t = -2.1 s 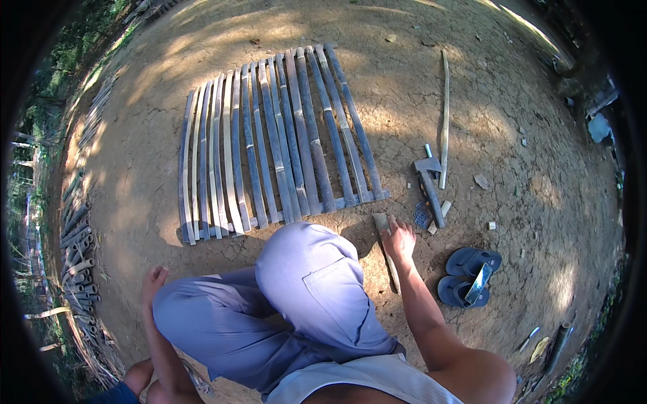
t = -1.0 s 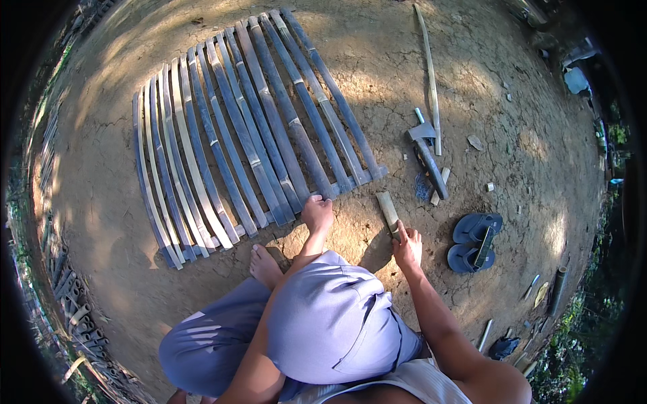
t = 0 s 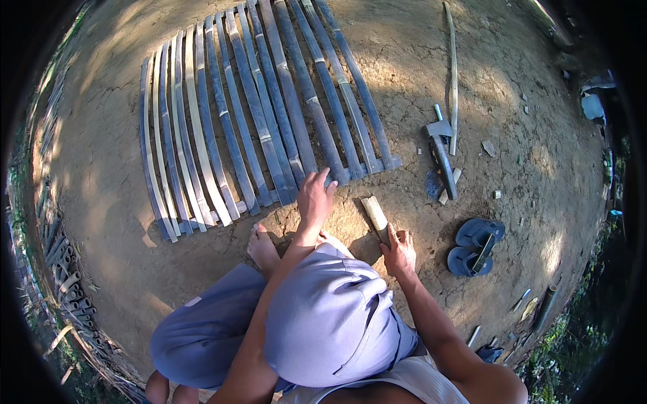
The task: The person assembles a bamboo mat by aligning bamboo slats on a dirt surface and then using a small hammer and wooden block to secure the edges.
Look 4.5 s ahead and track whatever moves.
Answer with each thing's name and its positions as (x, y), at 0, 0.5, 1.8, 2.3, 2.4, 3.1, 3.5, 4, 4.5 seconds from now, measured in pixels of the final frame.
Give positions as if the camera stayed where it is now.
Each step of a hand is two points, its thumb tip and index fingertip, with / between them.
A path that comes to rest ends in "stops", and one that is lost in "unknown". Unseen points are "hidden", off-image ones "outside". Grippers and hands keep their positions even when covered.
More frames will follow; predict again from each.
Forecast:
left hand: (333, 183)/(324, 168) (341, 186)/(333, 163) (337, 187)/(331, 167) (337, 188)/(333, 169) (338, 184)/(335, 172) (338, 181)/(336, 165) (335, 178)/(336, 171) stops
right hand: (384, 248)/(392, 226) (376, 234)/(387, 213) (427, 185)/(430, 183) (418, 179)/(420, 178) (392, 179)/(394, 175) (348, 175)/(347, 173) (344, 179)/(340, 173) (377, 179)/(374, 168) (442, 165)/(450, 151)

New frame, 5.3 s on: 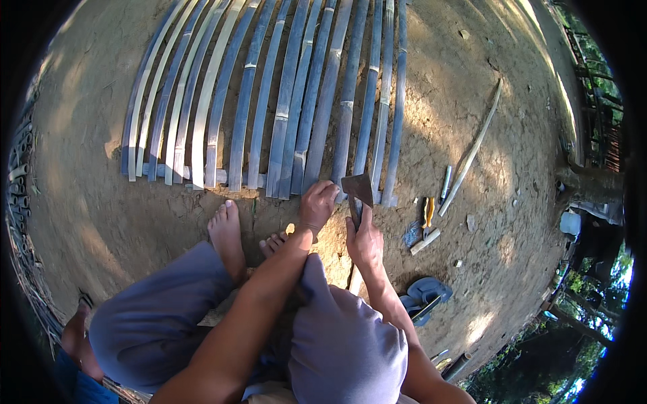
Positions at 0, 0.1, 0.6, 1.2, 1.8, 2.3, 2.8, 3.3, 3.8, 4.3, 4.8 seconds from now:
small hatchet: (356, 203) (357, 204) (359, 201) (352, 204) (362, 202) (360, 208) (353, 204) (360, 211) (379, 218) (399, 258) (390, 266)
left hand: (332, 192)/(335, 188) (333, 192)/(336, 188) (336, 194)/(336, 189) (336, 196)/(327, 203) (334, 196)/(327, 207) (338, 197)/(331, 207) (335, 194)/(329, 206) (335, 194)/(330, 203) (321, 192)/(317, 205) (307, 186)/(310, 192) (303, 186)/(305, 192)
right hand: (349, 222)/(366, 201) (349, 221)/(367, 201) (352, 217)/(368, 201) (350, 221)/(365, 201) (356, 214)/(374, 194) (351, 218)/(368, 200) (352, 216)/(366, 202) (350, 216)/(364, 200) (364, 222)/(376, 220) (383, 255)/(386, 259) (405, 240)/(407, 240)

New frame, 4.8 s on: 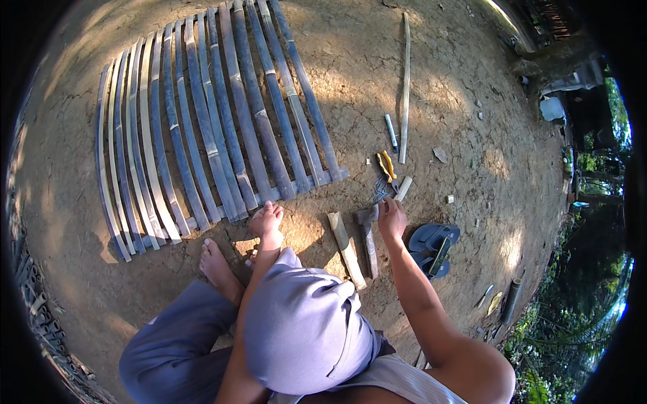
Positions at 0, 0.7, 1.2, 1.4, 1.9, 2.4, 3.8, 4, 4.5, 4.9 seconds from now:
small hatchet: (368, 238) (368, 238) (368, 238) (368, 238) (368, 238) (368, 238) (293, 198) (274, 198) (277, 193) (281, 190)
left hand: (267, 200)/(271, 205) (275, 199)/(279, 203) (274, 200)/(278, 206) (272, 200)/(275, 208) (271, 200)/(268, 198) stops
right hand: (379, 203)/(382, 202) (381, 190)/(383, 191) (360, 182)/(359, 179) (300, 188)/(298, 181) (273, 192)/(273, 186) (270, 191)/(269, 187) (309, 218)/(316, 195) (290, 215)/(293, 191) (291, 208)/(295, 191) (297, 209)/(301, 187)

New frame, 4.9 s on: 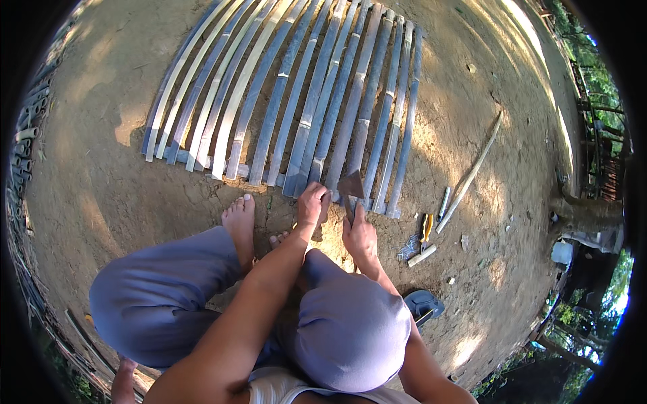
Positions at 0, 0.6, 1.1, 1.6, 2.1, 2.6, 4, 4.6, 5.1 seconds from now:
small hatchet: (350, 197) (345, 201) (347, 201) (341, 201) (349, 211) (339, 209) (359, 208) (382, 265) (382, 265)
left hand: (329, 190)/(328, 191) (329, 192)/(328, 192) (327, 199)/(323, 203) (325, 199)/(327, 208) (328, 197)/(329, 207) (328, 195)/(329, 205) (328, 198)/(327, 206) (296, 185)/(298, 187) (300, 190)/(304, 192)
right hand: (347, 220)/(360, 204) (343, 217)/(356, 200) (346, 220)/(360, 202) (339, 218)/(353, 202) (345, 218)/(360, 200) (341, 223)/(351, 210) (349, 224)/(361, 215) (364, 276)/(370, 278) (393, 248)/(393, 247)

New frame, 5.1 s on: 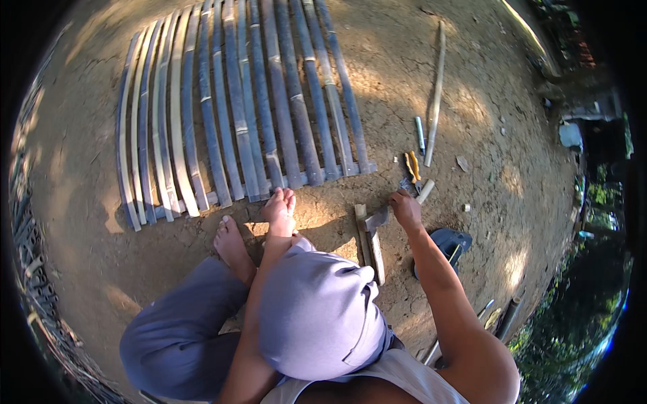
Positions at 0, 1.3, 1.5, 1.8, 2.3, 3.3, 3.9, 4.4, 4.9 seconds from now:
small hatchet: (373, 239) (373, 239) (373, 239) (373, 239) (373, 239) (379, 228) (278, 182) stops
right hand: (391, 202)/(391, 201) (284, 177)/(284, 173) (287, 179)/(286, 175) (286, 183)/(283, 178) (282, 184)/(279, 176) (375, 241)/(387, 245) (303, 200)/(309, 178) (305, 199)/(308, 175) (303, 196)/(306, 172)

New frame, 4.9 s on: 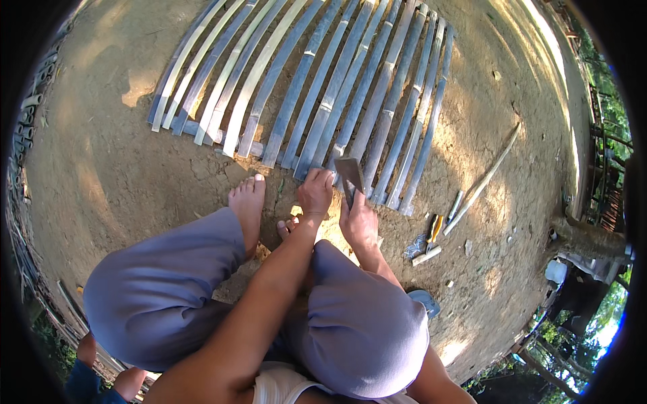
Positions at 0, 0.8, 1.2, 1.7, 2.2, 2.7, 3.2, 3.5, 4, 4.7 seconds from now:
small hatchet: (350, 183) (351, 183) (355, 180) (361, 187) (348, 188) (351, 183) (354, 196) (353, 181) (354, 191) (357, 204)
left hand: (330, 176)/(330, 174) (326, 183)/(329, 190) (333, 183)/(334, 189) (326, 182)/(328, 187) (327, 182)/(330, 190) (328, 180)/(330, 186) (332, 180)/(335, 187) (328, 178)/(331, 186) (308, 184)/(301, 160) (310, 178)/(302, 159)
right hand: (344, 202)/(359, 183) (347, 205)/(362, 186) (353, 200)/(367, 181) (347, 201)/(362, 187) (345, 205)/(357, 184) (348, 199)/(360, 176) (348, 205)/(358, 184) (349, 193)/(361, 172) (347, 200)/(360, 180) (350, 223)/(365, 208)

